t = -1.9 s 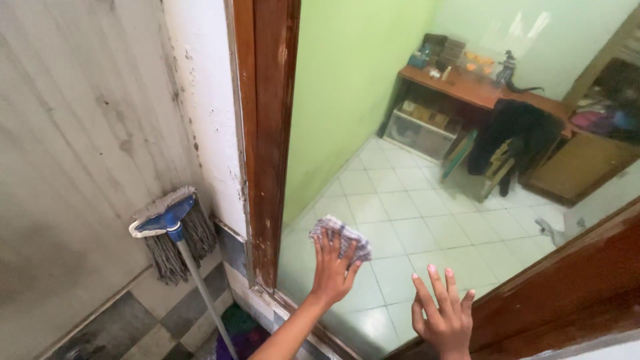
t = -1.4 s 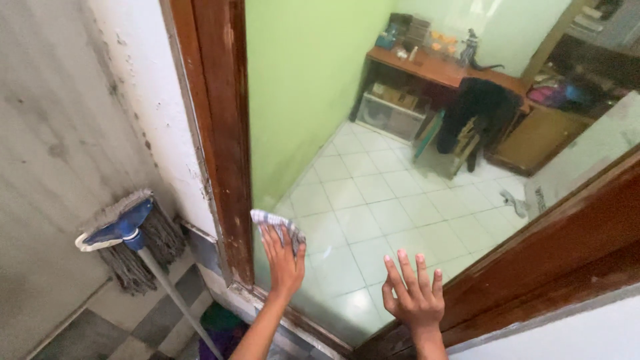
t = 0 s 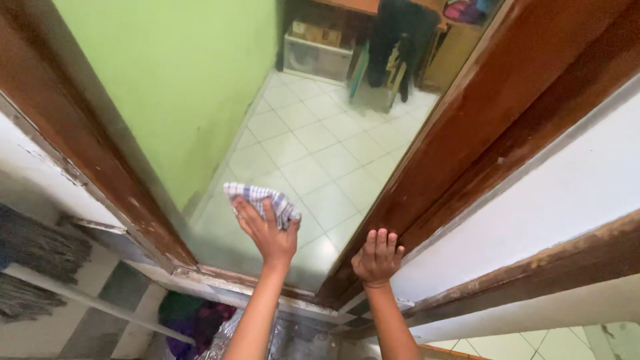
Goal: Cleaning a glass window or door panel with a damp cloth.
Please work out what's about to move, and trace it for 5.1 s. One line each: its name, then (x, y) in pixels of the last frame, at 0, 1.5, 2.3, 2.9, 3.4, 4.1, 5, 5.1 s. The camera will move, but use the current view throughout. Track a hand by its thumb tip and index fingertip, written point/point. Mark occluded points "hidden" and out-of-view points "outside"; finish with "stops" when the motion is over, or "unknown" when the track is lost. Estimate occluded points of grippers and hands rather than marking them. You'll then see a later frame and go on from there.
blue and white checkered cloth: (262, 203) (254, 229) (275, 244) (303, 276) (296, 281) (305, 285) (310, 287) (317, 289)
left hand: (302, 218)/(272, 200) (279, 239)/(260, 225) (292, 254)/(281, 237) (302, 290)/(311, 281) (303, 309)/(308, 282) (261, 292)/(262, 284) (250, 320)/(251, 312) (248, 318)/(249, 312)
right hand: (368, 244)/(374, 229) (365, 244)/(376, 230) (342, 258)/(355, 246) (343, 259)/(353, 252) (336, 262)/(345, 251) (320, 283)/(316, 279) (311, 284)/(323, 287) (314, 283)/(323, 280)

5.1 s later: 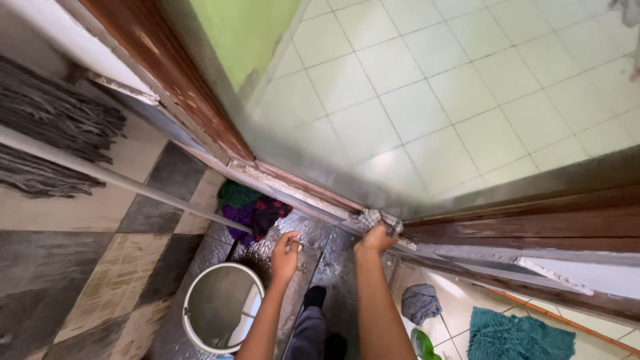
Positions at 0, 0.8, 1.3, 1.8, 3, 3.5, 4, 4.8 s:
blue and white checkered cloth: (380, 222) (391, 223) (293, 172) (335, 196) (375, 252) (399, 235) (393, 229) (393, 227)
left hand: (297, 240)/(299, 232) (282, 235)/(283, 230) (252, 236)/(252, 232) (232, 234)/(232, 229) (283, 265)/(282, 257) (314, 267)/(313, 259) (312, 253)/(311, 245) (292, 248)/(291, 240)
right hand: (378, 216)/(389, 213) (393, 220)/(398, 220) (296, 170)/(302, 165) (336, 194)/(339, 189) (376, 255)/(388, 246) (394, 242)/(404, 236) (392, 242)/(394, 223) (390, 243)/(391, 222)

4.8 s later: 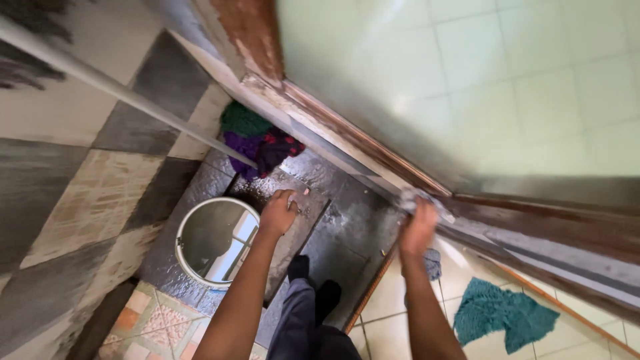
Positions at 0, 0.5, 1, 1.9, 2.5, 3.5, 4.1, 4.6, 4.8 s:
blue and white checkered cloth: (418, 203) (329, 143) (289, 121) outside outside outside outside hidden hidden
left hand: (295, 202)/(295, 192) (253, 199)/(253, 189) (252, 216)/(248, 204) outside outside/(409, 357) (484, 333)/(456, 241) outside unknown
right hand: (409, 219)/(417, 196) (322, 158)/(322, 134) (293, 132)/(280, 117) (454, 344)/(436, 305) outside/(454, 335) outside outside unknown

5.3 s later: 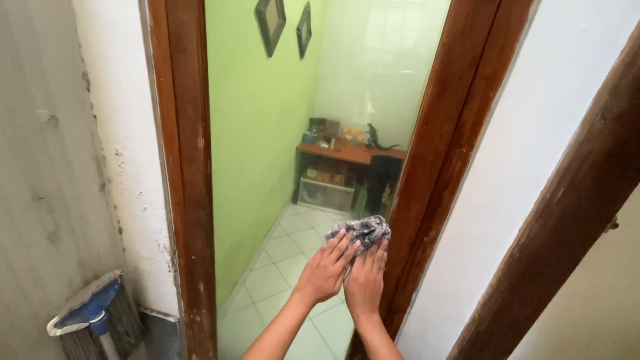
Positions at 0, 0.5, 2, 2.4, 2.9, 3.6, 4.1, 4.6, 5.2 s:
blue and white checkered cloth: (360, 233) (376, 159) (371, 135) (379, 76) outside outside outside outside (260, 71)
left hand: (350, 266)/(357, 242) (362, 175)/(373, 150) (357, 155)/(364, 127) (368, 99)/(373, 68) (369, 22)/outside outside outside outside (256, 92)/(250, 67)
right hand: (353, 260)/(366, 240) (367, 174)/(378, 148) (363, 155)/(380, 127) (371, 100)/(390, 65) (372, 19)/outside outside outside outside (257, 89)/(258, 59)

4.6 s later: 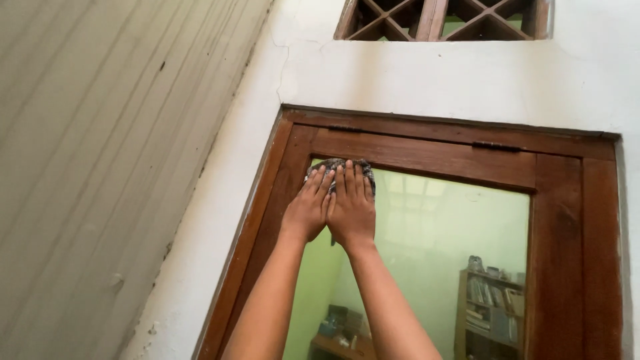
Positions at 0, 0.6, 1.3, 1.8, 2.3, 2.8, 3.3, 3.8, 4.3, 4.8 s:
blue and white checkered cloth: (341, 178) (318, 293) (321, 200) (324, 251) (412, 267) (346, 257) (437, 239) (356, 174) (343, 233) (461, 236)
left hand: (331, 197)/(330, 173) (306, 316)/(305, 285) (304, 220)/(302, 195) (309, 273)/(306, 244) (393, 283)/(396, 253) (332, 280)/(329, 247) (418, 258)/(421, 227) (342, 190)/(339, 164) (333, 253)/(328, 223) (449, 253)/(450, 224)
right hand: (333, 197)/(342, 169) (311, 316)/(321, 282) (307, 219)/(314, 191) (312, 273)/(322, 242) (401, 286)/(421, 258) (336, 281)/(349, 248) (422, 259)/(447, 233) (345, 188)/(359, 161) (337, 256)/(345, 227) (452, 252)/(475, 228)

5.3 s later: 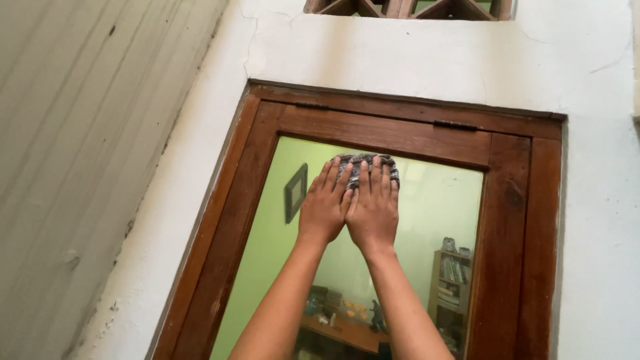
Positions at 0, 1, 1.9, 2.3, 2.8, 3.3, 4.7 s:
blue and white checkered cloth: (364, 174) (403, 231) (379, 276) (307, 291) (283, 261) outside outside
left hand: (351, 191)/(348, 165) (388, 250)/(387, 218) (363, 296)/(361, 260) (295, 317)/(287, 279) (270, 283)/(261, 250) outside outside
right hand: (353, 190)/(366, 163) (390, 249)/(410, 222) (363, 296)/(391, 268) (298, 319)/(316, 282) (270, 285)/(285, 249) outside outside

